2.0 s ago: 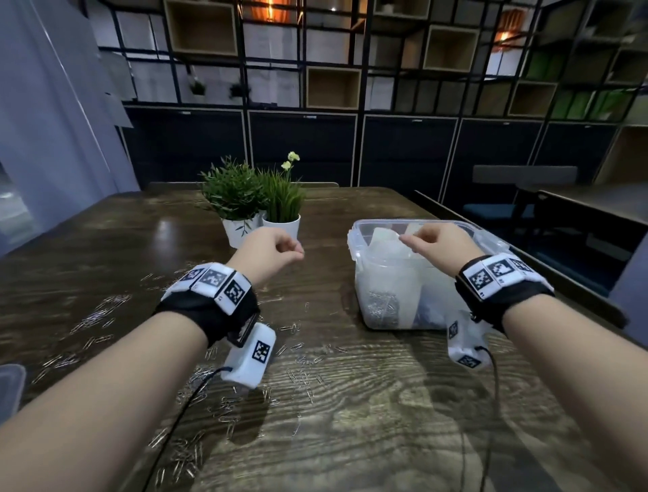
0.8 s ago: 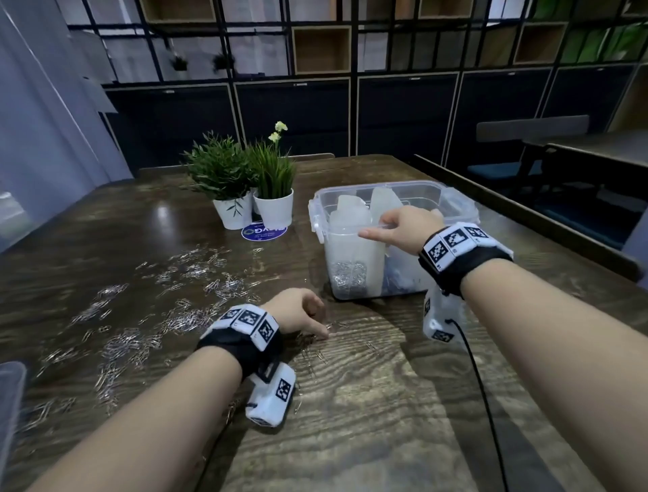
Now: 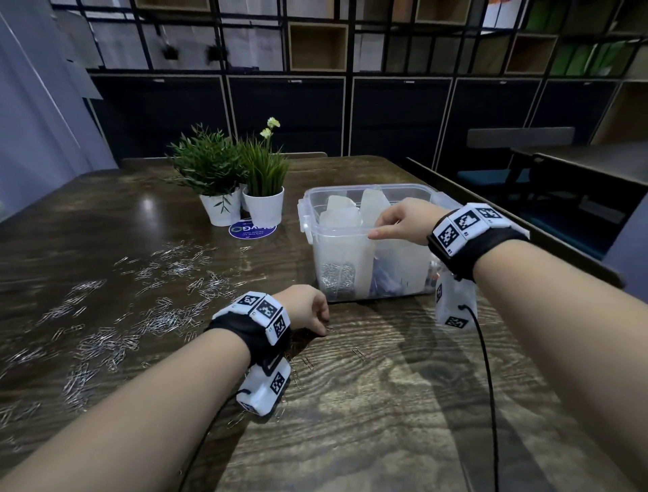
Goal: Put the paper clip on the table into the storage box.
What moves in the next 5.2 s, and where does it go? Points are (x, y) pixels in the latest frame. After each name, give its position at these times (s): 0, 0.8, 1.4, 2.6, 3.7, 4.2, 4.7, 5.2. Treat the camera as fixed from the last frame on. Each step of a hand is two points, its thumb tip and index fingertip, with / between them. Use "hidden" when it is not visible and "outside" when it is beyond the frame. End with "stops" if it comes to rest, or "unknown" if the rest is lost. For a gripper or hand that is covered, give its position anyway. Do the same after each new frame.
silver paper clip: (359, 352) (361, 355) (341, 210) hidden hidden hidden hidden hidden
silver paper clip: hidden hidden hidden (273, 314) (271, 310) (328, 210) hidden hidden
left hand: (329, 331)/(328, 318) (362, 354)/(358, 348) (341, 208)/(339, 211) (270, 315)/(264, 310) (264, 310)/(270, 303) (324, 207)/(328, 206) (273, 233)/(275, 234) (301, 286)/(290, 284)
right hand: (365, 234)/(378, 239) (364, 234)/(382, 244) (362, 233)/(380, 246) (352, 226)/(370, 236) (352, 225)/(371, 237) (351, 228)/(373, 240) (351, 226)/(371, 233) (350, 226)/(368, 231)

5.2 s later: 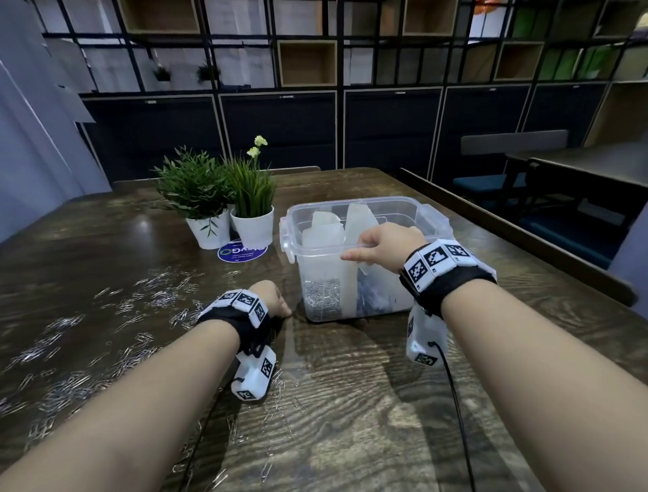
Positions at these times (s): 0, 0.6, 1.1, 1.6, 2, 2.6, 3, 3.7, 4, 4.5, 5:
silver paper clip: hidden hidden hidden (244, 326) (241, 326) (286, 210) hidden hidden hidden hidden hidden
left hand: (292, 313)/(281, 311) (280, 338)/(257, 331) (253, 310)/(246, 313) (242, 334)/(239, 320) (243, 326)/(233, 325) (287, 213)/(281, 215) (288, 215)/(298, 223) (263, 322)/(251, 318) (266, 331)/(262, 332) (281, 388)/(272, 360) (283, 382)/(273, 372)
right hand: (340, 250)/(359, 253) (340, 248)/(363, 259) (340, 250)/(363, 255) (340, 249)/(363, 259) (340, 249)/(364, 258) (337, 252)/(363, 263) (336, 253)/(364, 262) (337, 253)/(357, 253) (336, 252)/(361, 263) (333, 262)/(360, 269) (333, 260)/(360, 268)

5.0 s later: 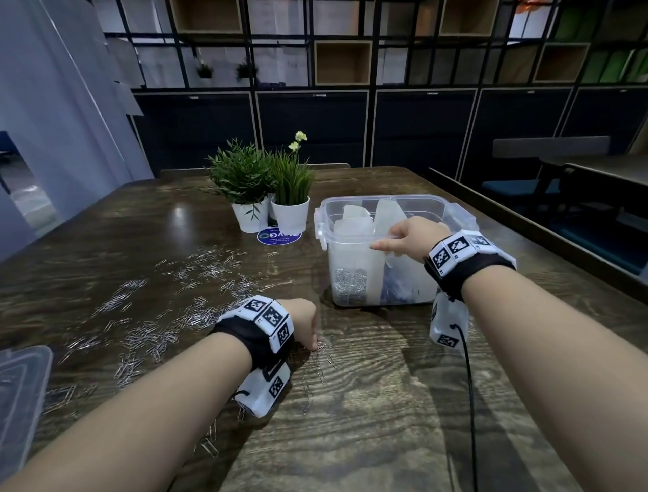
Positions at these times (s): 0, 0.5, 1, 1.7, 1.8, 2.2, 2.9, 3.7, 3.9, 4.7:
silver paper clip: (319, 346) (319, 333) (353, 226) hidden hidden hidden hidden hidden hidden hidden
left hand: (319, 344)/(309, 337) (318, 330)/(307, 337) (355, 220)/(351, 225) (323, 355)/(310, 340) (325, 361)/(316, 345) (327, 357)/(315, 354) (326, 334)/(320, 332) (333, 333)/(329, 332) (330, 345)/(333, 328) (336, 367)/(332, 354)

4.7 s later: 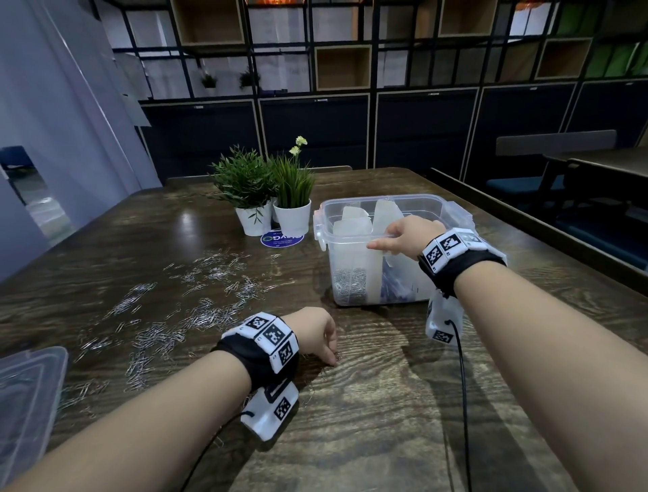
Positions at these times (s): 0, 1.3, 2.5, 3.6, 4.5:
left hand: (336, 362)/(333, 350) (323, 372)/(325, 362) (334, 365)/(330, 362) (343, 357)/(335, 352) (282, 243)/(272, 234)
right hand: (367, 238)/(388, 248) (367, 239)/(388, 250) (367, 240)/(388, 250) (366, 240)/(389, 251) (344, 244)/(363, 248)

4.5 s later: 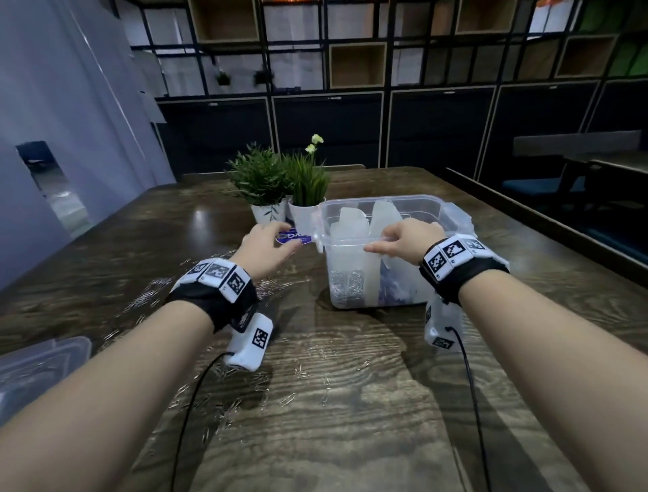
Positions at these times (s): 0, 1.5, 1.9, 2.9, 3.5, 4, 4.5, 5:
silver paper clip: hidden hidden hidden (327, 359) (330, 365) (322, 363) (309, 255) (330, 216)
silver paper clip: hidden hidden hidden hidden (252, 352) (251, 350) (248, 282) (307, 225)
left hand: (300, 241)/(289, 231) (248, 349)/(243, 343) (248, 349)/(238, 347) (250, 346)/(235, 347) (250, 347)/(235, 344) (249, 348)/(235, 347) (248, 273)/(242, 287) (305, 214)/(304, 219)
right hand: (363, 243)/(381, 248) (319, 351)/(318, 347) (300, 363)/(306, 345) (329, 361)/(332, 356) (328, 364)/(333, 358) (323, 363)/(325, 360) (304, 245)/(306, 246) (329, 210)/(329, 216)

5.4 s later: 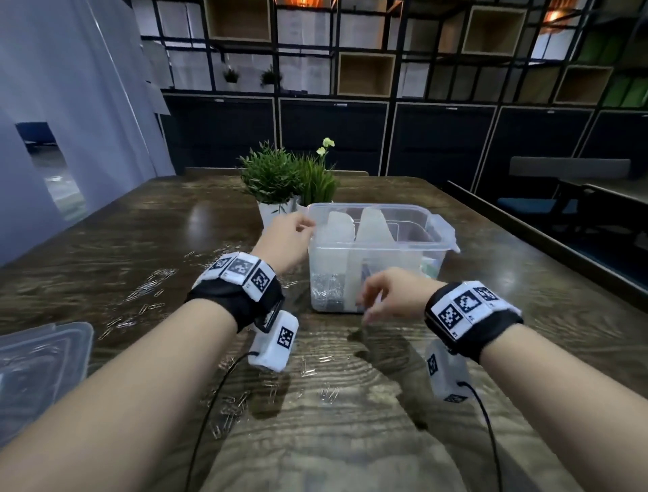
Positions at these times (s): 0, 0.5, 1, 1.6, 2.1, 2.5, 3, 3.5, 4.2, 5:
silver paper clip: hidden hidden hidden (280, 361) (276, 361) (275, 356) (272, 349) (308, 225) hidden hidden
silver paper clip: hidden hidden (345, 360) (339, 359) (330, 355) (322, 345) (322, 344) (344, 350) (324, 234) hidden
left hand: (310, 225)/(314, 225) (278, 377)/(274, 345) (280, 361)/(272, 355) (277, 358)/(271, 355) (277, 358)/(263, 358) (277, 349)/(262, 348) (274, 345)/(264, 348) (308, 219)/(304, 227) (259, 299)/(250, 286) (251, 313)/(238, 311)
right hand: (360, 319)/(361, 307) (368, 372)/(365, 370) (349, 360)/(344, 355) (345, 358)/(341, 352) (330, 355)/(332, 353) (328, 340)/(325, 341) (321, 346)/(322, 341) (346, 347)/(360, 350) (323, 225)/(328, 236) (336, 245)/(369, 264)

